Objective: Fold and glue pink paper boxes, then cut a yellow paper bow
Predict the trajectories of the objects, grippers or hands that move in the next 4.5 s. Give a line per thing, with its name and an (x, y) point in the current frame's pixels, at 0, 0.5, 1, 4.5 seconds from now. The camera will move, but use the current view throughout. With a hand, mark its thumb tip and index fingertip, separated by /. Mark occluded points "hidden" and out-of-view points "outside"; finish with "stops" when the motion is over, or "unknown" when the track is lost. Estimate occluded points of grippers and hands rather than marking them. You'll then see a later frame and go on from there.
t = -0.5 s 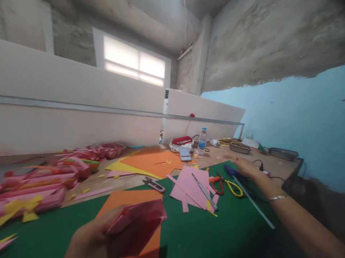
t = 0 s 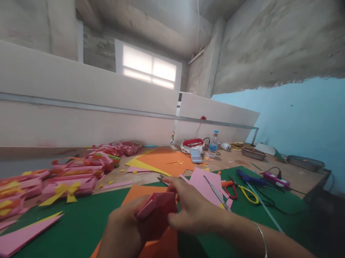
pink folded paper box: (157, 214) (164, 217) (164, 216) (156, 209)
left hand: (163, 213)/(161, 222) (163, 220)/(163, 232) (157, 221)/(160, 227) (155, 232)/(154, 238)
right hand: (168, 221)/(160, 183) (171, 218)/(173, 213) (174, 226)/(177, 220) (178, 221)/(172, 224)

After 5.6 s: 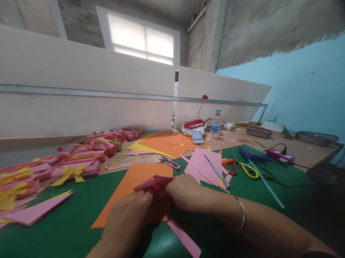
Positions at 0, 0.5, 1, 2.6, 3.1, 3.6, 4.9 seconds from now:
pink folded paper box: (155, 188) (156, 183) (158, 184) (153, 186) (151, 181) (146, 179) (153, 177)
right hand: (173, 197)/(172, 200) (169, 191)/(170, 193) (164, 193)/(163, 195) (169, 187)/(164, 191) (165, 178)/(169, 165) (149, 172)/(146, 172) (149, 169)/(158, 174)

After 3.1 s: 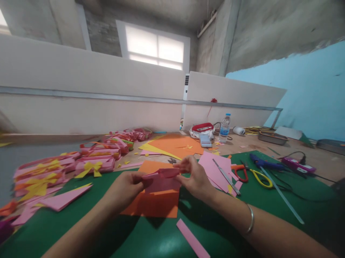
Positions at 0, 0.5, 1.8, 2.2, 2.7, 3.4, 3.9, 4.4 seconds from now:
pink folded paper box: (162, 180) (158, 178) (164, 176) (166, 181) (165, 171) (167, 178) stops
left hand: (156, 179)/(154, 188) (155, 178)/(154, 159) (155, 176)/(155, 176) (154, 178)/(155, 179) (152, 170)/(152, 175) (155, 180)/(149, 184) (152, 175)/(154, 178) (157, 176)/(154, 182)
right hand: (174, 178)/(179, 166) (161, 171)/(158, 171) (161, 168)/(169, 173) (161, 172)/(170, 176) (176, 155)/(175, 143) (177, 175)/(181, 180) (173, 177)/(176, 180) (174, 176)/(178, 178)

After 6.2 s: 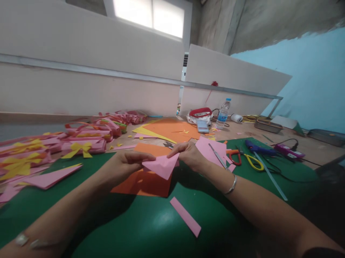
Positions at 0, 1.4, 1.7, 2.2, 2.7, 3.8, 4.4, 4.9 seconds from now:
pink folded paper box: (162, 166) (161, 171) (160, 176) (165, 165) (161, 162) (160, 167) (153, 153) (146, 154)
right hand: (174, 158)/(168, 156) (159, 162)/(163, 165) (160, 164)/(166, 168) (167, 153)/(170, 162) (173, 156)/(170, 161) (168, 160)/(165, 162) (175, 150)/(166, 135) (151, 146)/(151, 153)

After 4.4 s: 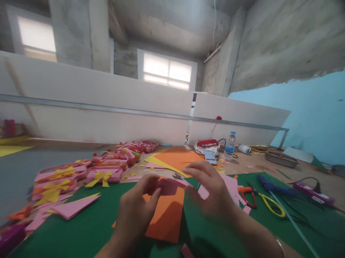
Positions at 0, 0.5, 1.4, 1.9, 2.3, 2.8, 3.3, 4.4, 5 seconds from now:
pink folded paper box: (169, 186) (164, 187) (158, 185) (164, 186) (168, 188) (172, 200) (170, 188) (170, 189) (170, 194)
left hand: (161, 187)/(160, 180) (159, 192)/(162, 189) (156, 182)/(159, 183) (151, 175)/(151, 176) (159, 175)/(159, 176) (170, 191)/(171, 191) (163, 180)/(163, 177) (164, 189)/(160, 186) (166, 189)/(166, 183)
right hand: (189, 185)/(181, 170) (169, 180)/(168, 186) (162, 190)/(157, 189) (177, 175)/(176, 169) (180, 184)/(180, 186) (171, 189)/(172, 196) (181, 179)/(184, 189) (179, 178)/(188, 188) (182, 191)/(185, 192)

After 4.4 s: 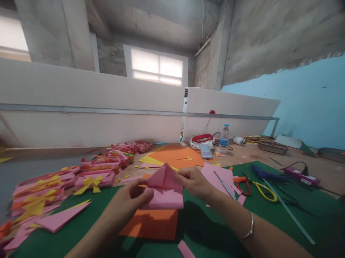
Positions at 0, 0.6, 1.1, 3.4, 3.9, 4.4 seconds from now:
pink folded paper box: (164, 189) (164, 194) (164, 199) (169, 199) (166, 199) hidden
blue hot glue gun: (264, 174) (264, 174) (264, 174) (254, 154) (202, 187) (198, 186)
left hand: (157, 189)/(154, 186) (159, 190)/(160, 183) (158, 192)/(159, 192) (163, 184)/(160, 201) (158, 181)/(157, 200) unknown
right hand: (173, 177)/(183, 186) (177, 189)/(179, 190) (174, 190)/(169, 190) (256, 158)/(238, 165) (203, 198)/(201, 201) (201, 199)/(201, 202)

